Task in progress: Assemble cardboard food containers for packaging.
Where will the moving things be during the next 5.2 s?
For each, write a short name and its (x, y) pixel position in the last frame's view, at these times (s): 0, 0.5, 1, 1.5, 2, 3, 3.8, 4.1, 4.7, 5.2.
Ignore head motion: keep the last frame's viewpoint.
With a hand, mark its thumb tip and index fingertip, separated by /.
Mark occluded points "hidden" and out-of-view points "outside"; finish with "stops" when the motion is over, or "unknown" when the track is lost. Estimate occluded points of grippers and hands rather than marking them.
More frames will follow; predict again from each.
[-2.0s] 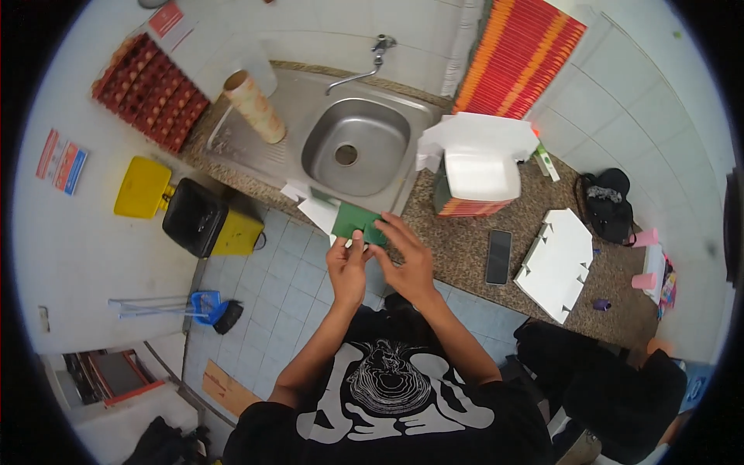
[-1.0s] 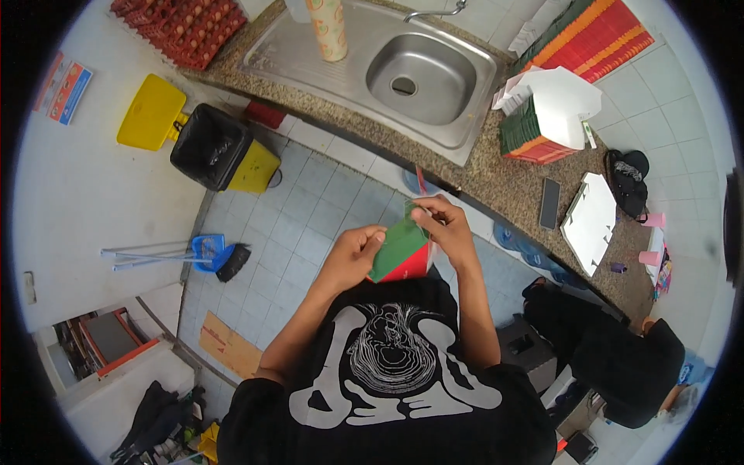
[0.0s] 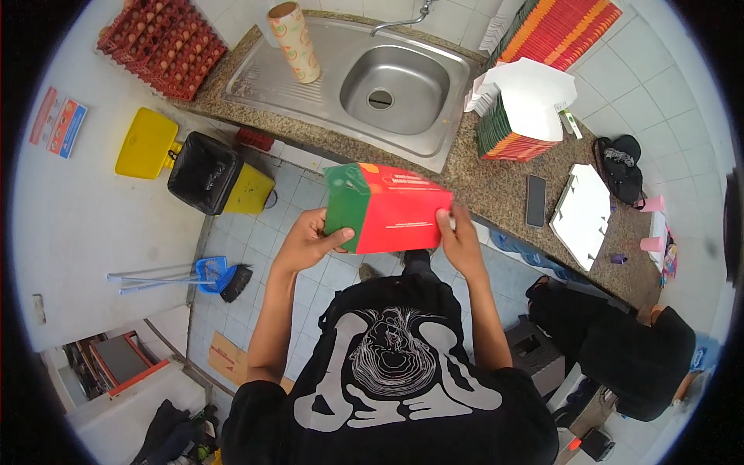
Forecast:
red and green cardboard food box: (387, 212) (417, 259) (420, 253) (400, 191) (376, 179) (450, 209) (507, 157) (545, 152) (546, 137) (520, 106)
left hand: (352, 231)/(358, 220) (405, 252)/(404, 263) (406, 240)/(411, 249) (396, 195)/(400, 190) (371, 189)/(391, 194) (401, 245)/(421, 199) (469, 204)/(451, 155) (512, 179)/(482, 116) (528, 167)/(546, 118) (497, 137)/(498, 125)
right hand: (444, 209)/(448, 191) (415, 252)/(409, 235) (422, 226)/(414, 221) (400, 241)/(413, 227) (406, 217)/(403, 198) (523, 159)/(492, 142) (504, 228)/(561, 182) (560, 199)/(574, 155) (552, 143)/(547, 141) (539, 121)/(546, 114)

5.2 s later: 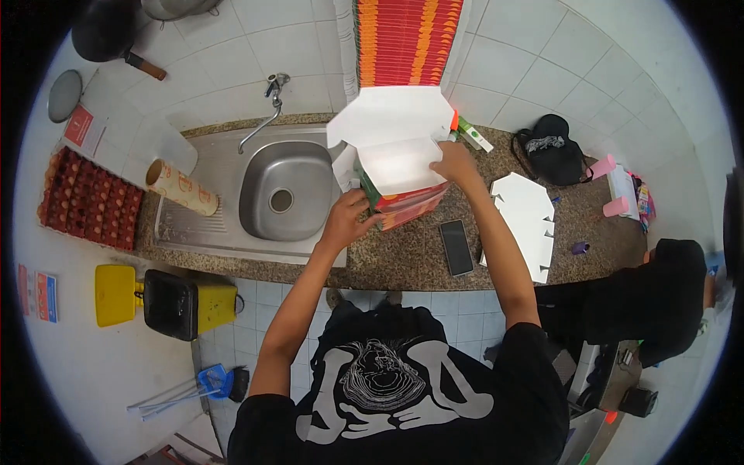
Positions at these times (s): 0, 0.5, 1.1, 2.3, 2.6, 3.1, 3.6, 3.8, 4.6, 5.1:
red and green cardboard food box: (399, 166) (406, 159) (415, 168) (412, 173) stops
red and green cardboard food box: (525, 224) (525, 224) (525, 224) (521, 229) (528, 227) (499, 211) (305, 268) (292, 286) (211, 348) (251, 366)
left hand: (380, 216)/(377, 204) (387, 217)/(381, 213) (386, 220)/(376, 186) (385, 212)/(364, 185) (440, 256)/(439, 243) (485, 242)/(480, 228) (366, 317)/(337, 287) (287, 300)/(287, 293) (238, 335)/(248, 330) (262, 367)/(269, 359)
right hand: (431, 166)/(438, 152) (399, 198)/(408, 176) (381, 187)/(391, 186) (489, 243)/(494, 239) (503, 237)/(506, 246) (488, 275)/(499, 262) (370, 318)/(356, 294) (337, 336)/(305, 313) (276, 359)/(261, 345) (269, 347)/(263, 338)

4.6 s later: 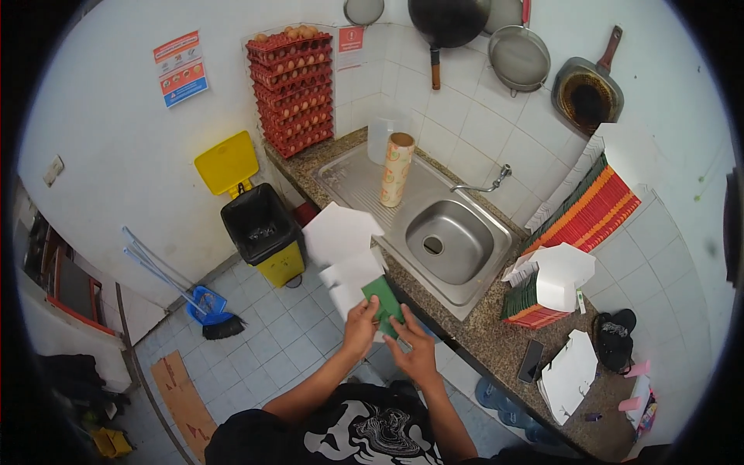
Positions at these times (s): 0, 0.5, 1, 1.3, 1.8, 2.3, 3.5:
red and green cardboard food box: (358, 282) (370, 326) (372, 376) (386, 368) (406, 353) (417, 353) (413, 379)
left hand: (372, 296)/(383, 300) (367, 334)/(375, 333) (374, 358)/(380, 343) (387, 343)/(394, 319) (403, 337)/(409, 308) (410, 327)/(415, 294) (409, 392)/(405, 395)
right hand: (387, 337)/(392, 318) (402, 323)/(396, 314) (387, 359)/(387, 350) (400, 348)/(400, 341) (415, 337)/(414, 336) (406, 350)/(413, 335) (434, 362)/(433, 352)

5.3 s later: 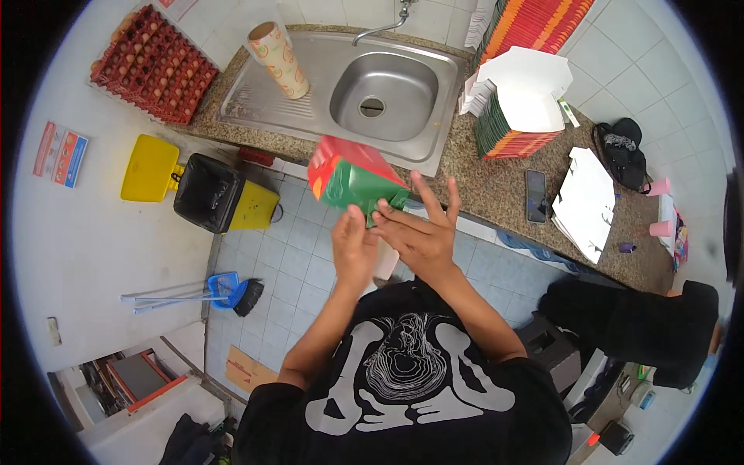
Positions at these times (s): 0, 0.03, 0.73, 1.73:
red and green cardboard food box: (355, 184) (352, 182) (416, 249) (400, 160)
left hand: (348, 208)/(371, 198) (350, 209)/(373, 199) (358, 261)/(384, 221) (370, 214)/(372, 180)
right hand: (381, 230)/(380, 220) (383, 228)/(381, 220) (432, 216)/(431, 186) (456, 237)/(486, 151)

